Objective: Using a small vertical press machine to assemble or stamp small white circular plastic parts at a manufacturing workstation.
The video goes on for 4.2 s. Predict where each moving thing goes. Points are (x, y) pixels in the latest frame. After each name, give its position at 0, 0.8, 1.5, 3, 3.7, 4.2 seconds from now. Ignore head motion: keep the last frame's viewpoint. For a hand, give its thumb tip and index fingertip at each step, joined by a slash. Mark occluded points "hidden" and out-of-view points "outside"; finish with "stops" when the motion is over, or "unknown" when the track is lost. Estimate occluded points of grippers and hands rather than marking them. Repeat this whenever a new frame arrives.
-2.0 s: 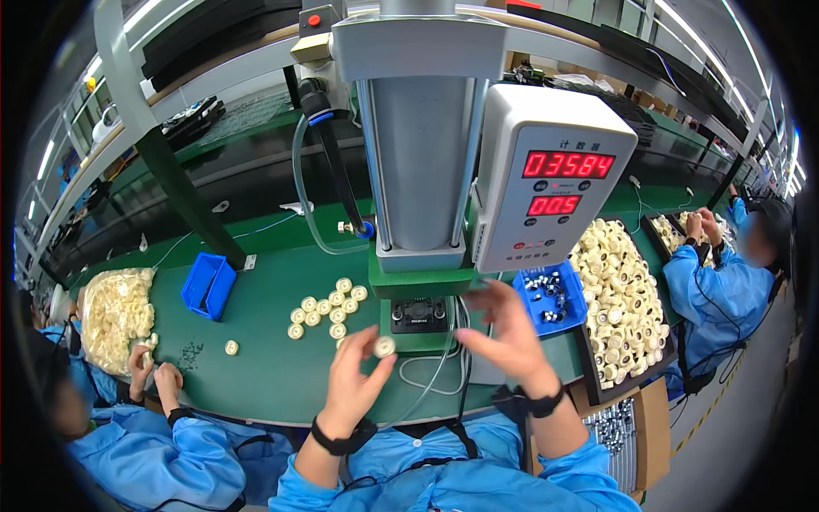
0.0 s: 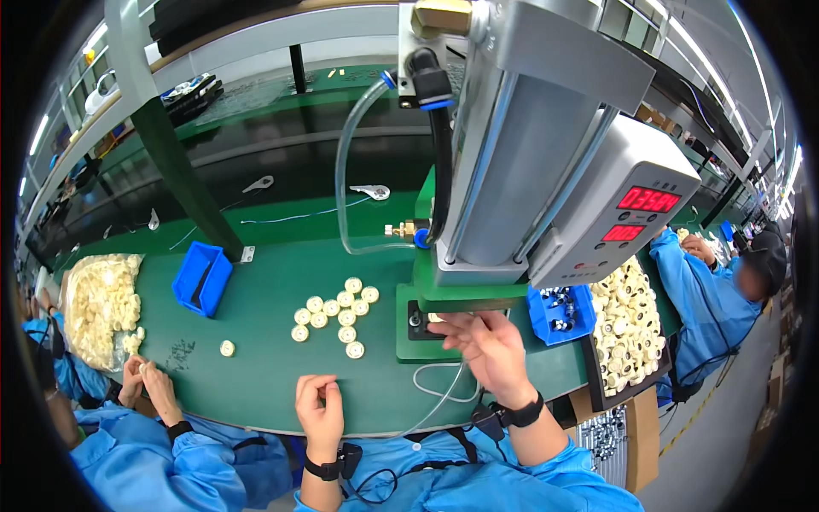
cream plastic cap: (435, 317) (435, 317) hidden (612, 340) hidden hidden
cream plastic cap: (227, 348) (227, 348) (227, 348) (379, 347) (410, 306) (442, 314)
small metal insert: hidden hidden hidden (622, 328) (514, 382) outside
left hand: (331, 384)/(333, 379) (316, 381)/(319, 376) (318, 378)/(320, 373) (381, 357)/(374, 335) (405, 315)/(406, 296) (447, 329)/(429, 300)
right hand: (466, 324)/(455, 306) (481, 378)/(498, 346) (551, 305)/(555, 303) (607, 344)/(622, 329) (509, 399)/(513, 381) outside

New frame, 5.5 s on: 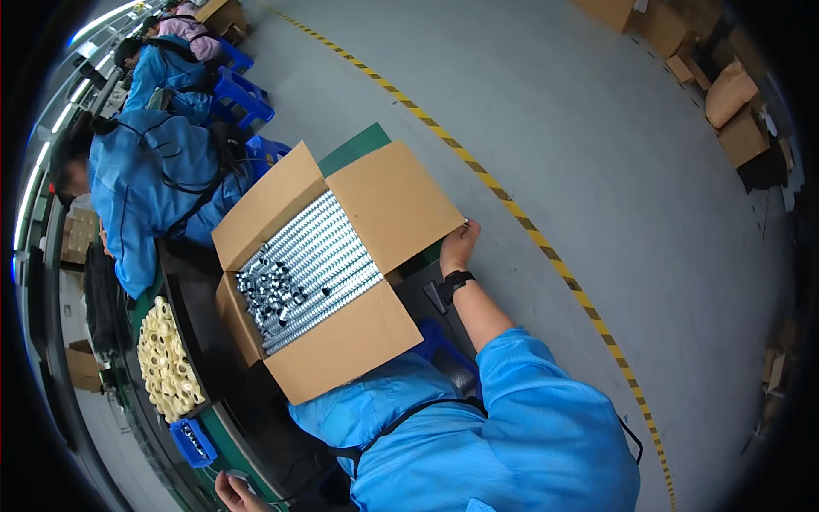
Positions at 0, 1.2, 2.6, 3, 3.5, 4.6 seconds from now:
left hand: (229, 475)/(224, 471) outside outside outside outside outside
right hand: (462, 222)/(465, 219) (538, 160)/(542, 166) outside outside (259, 488)/(244, 481) (201, 403)/(191, 402)

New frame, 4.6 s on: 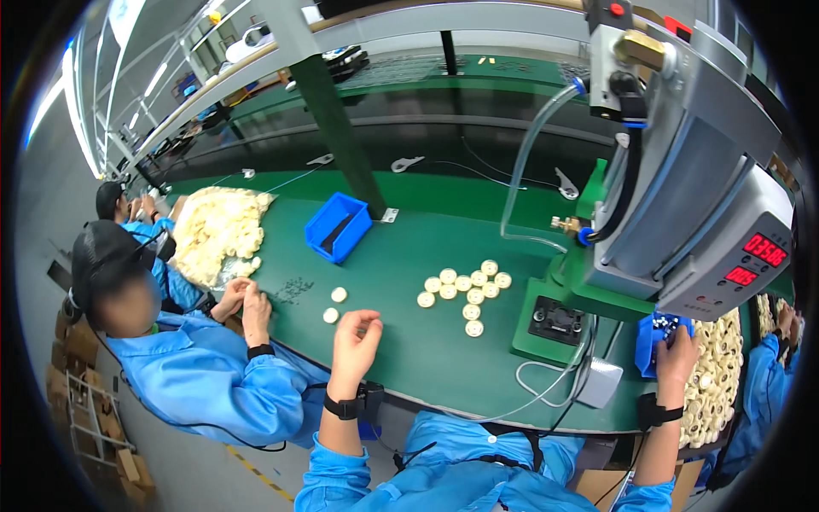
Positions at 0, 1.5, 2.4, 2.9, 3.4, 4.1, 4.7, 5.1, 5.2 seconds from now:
cream plastic cap: hidden (542, 309) hidden hidden (557, 317) (562, 317) hidden hidden hidden
small metal insert: hidden (716, 373) (565, 314) hidden hidden hidden hidden hidden hidden
left hand: (376, 322)/(374, 315) (545, 324)/(545, 305) (413, 358)/(412, 349) (426, 364)/(429, 360) unknown
right hand: (663, 347)/(672, 339) (695, 374)/(719, 369) (579, 318)/(573, 304) (578, 307)/(577, 298) (564, 310)/(577, 292) (588, 347)/(604, 320) (651, 348)/(656, 342) (654, 332)/(656, 334) (656, 333)/(660, 335)

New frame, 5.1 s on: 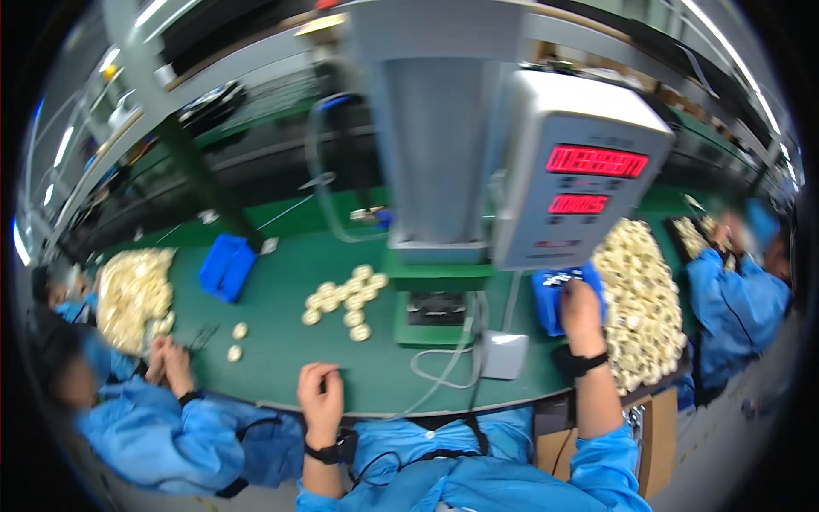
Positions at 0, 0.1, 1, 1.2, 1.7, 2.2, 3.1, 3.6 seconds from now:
cream plastic cap: (239, 332) (239, 332) (304, 336) (327, 344) (367, 349) (364, 352) (378, 349) hidden
cream plastic cap: (234, 353) (234, 353) (300, 352) (320, 356) (356, 359) (356, 359) (357, 359) (426, 305)
small metal insert: hidden hidden hidden hidden (644, 310) (590, 354) (463, 297) hidden
left hand: (330, 374)/(332, 370) (333, 373)/(334, 368) (305, 356)/(301, 336) (326, 365)/(326, 344) (358, 366)/(361, 350) (358, 365)/(360, 351) (370, 365)/(358, 347) (438, 320)/(431, 302)
right hand: (563, 290)/(566, 290) (565, 289)/(570, 290) (446, 304)/(474, 263) (436, 299)/(464, 264) (621, 327)/(643, 311) (585, 363)/(585, 358) (437, 291)/(443, 275) (517, 348)/(545, 311)

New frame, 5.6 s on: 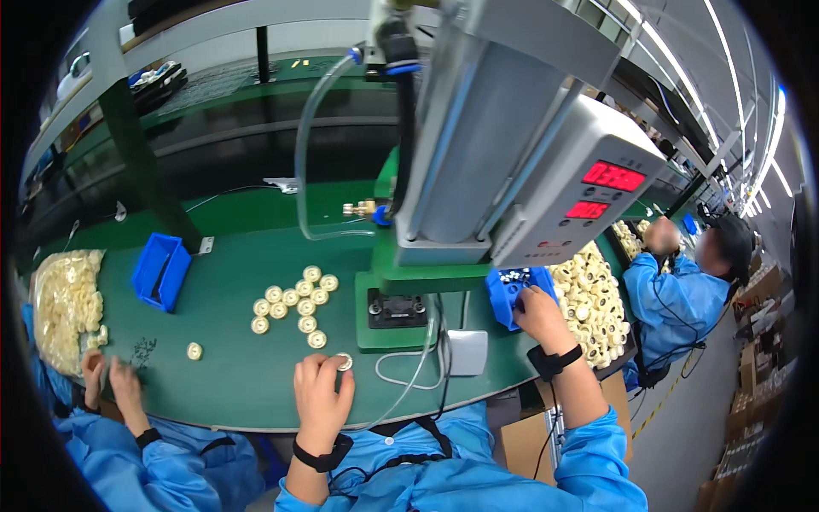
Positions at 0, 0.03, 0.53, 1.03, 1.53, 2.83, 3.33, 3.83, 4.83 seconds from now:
cream plastic cap: (343, 362) (342, 364) (384, 326) (389, 304) (397, 304) stops
cream plastic cap: hidden hidden (183, 360) (183, 360) (183, 360) (183, 360) hidden hidden (352, 370)
small metal insert: hidden hidden hidden (454, 278) hidden hidden hidden hidden (473, 352)
left hand: (345, 376)/(341, 365) (346, 376)/(342, 365) (390, 339)/(379, 311) (381, 315)/(382, 293) (336, 349)/(326, 326) (271, 366)/(262, 348) (246, 374)/(228, 344) (313, 371)/(298, 337) (338, 383)/(336, 372)
right hand: (516, 309)/(520, 306) (515, 310)/(520, 305) (454, 311)/(466, 271) (436, 319)/(460, 274) (541, 320)/(538, 318) (505, 333)/(497, 325) (522, 330)/(524, 319) (513, 305)/(518, 303) (463, 370)/(471, 350)

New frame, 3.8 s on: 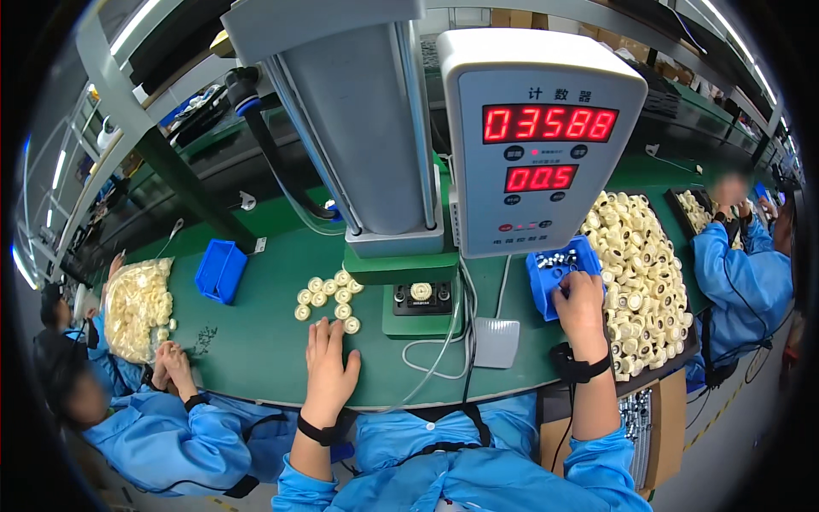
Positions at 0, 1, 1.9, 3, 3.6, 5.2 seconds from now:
cream plastic cap: (421, 291) (421, 291) hidden hidden (442, 279) hidden
cream plastic cap: hidden (373, 355) (375, 357) (374, 359) (390, 339) (418, 291)
small metal insert: hidden (507, 342) (522, 328) hidden hidden (432, 297)
left hand: (353, 354)/(339, 323) (374, 366)/(370, 356) (379, 367)/(372, 358) (385, 369)/(377, 360) (403, 349)/(394, 333) (364, 361)/(366, 356)
right hand: (561, 290)/(567, 289) (494, 360)/(504, 340) (521, 341)/(526, 334) (537, 308)/(536, 306) (431, 292)/(464, 248) (443, 297)/(433, 286)

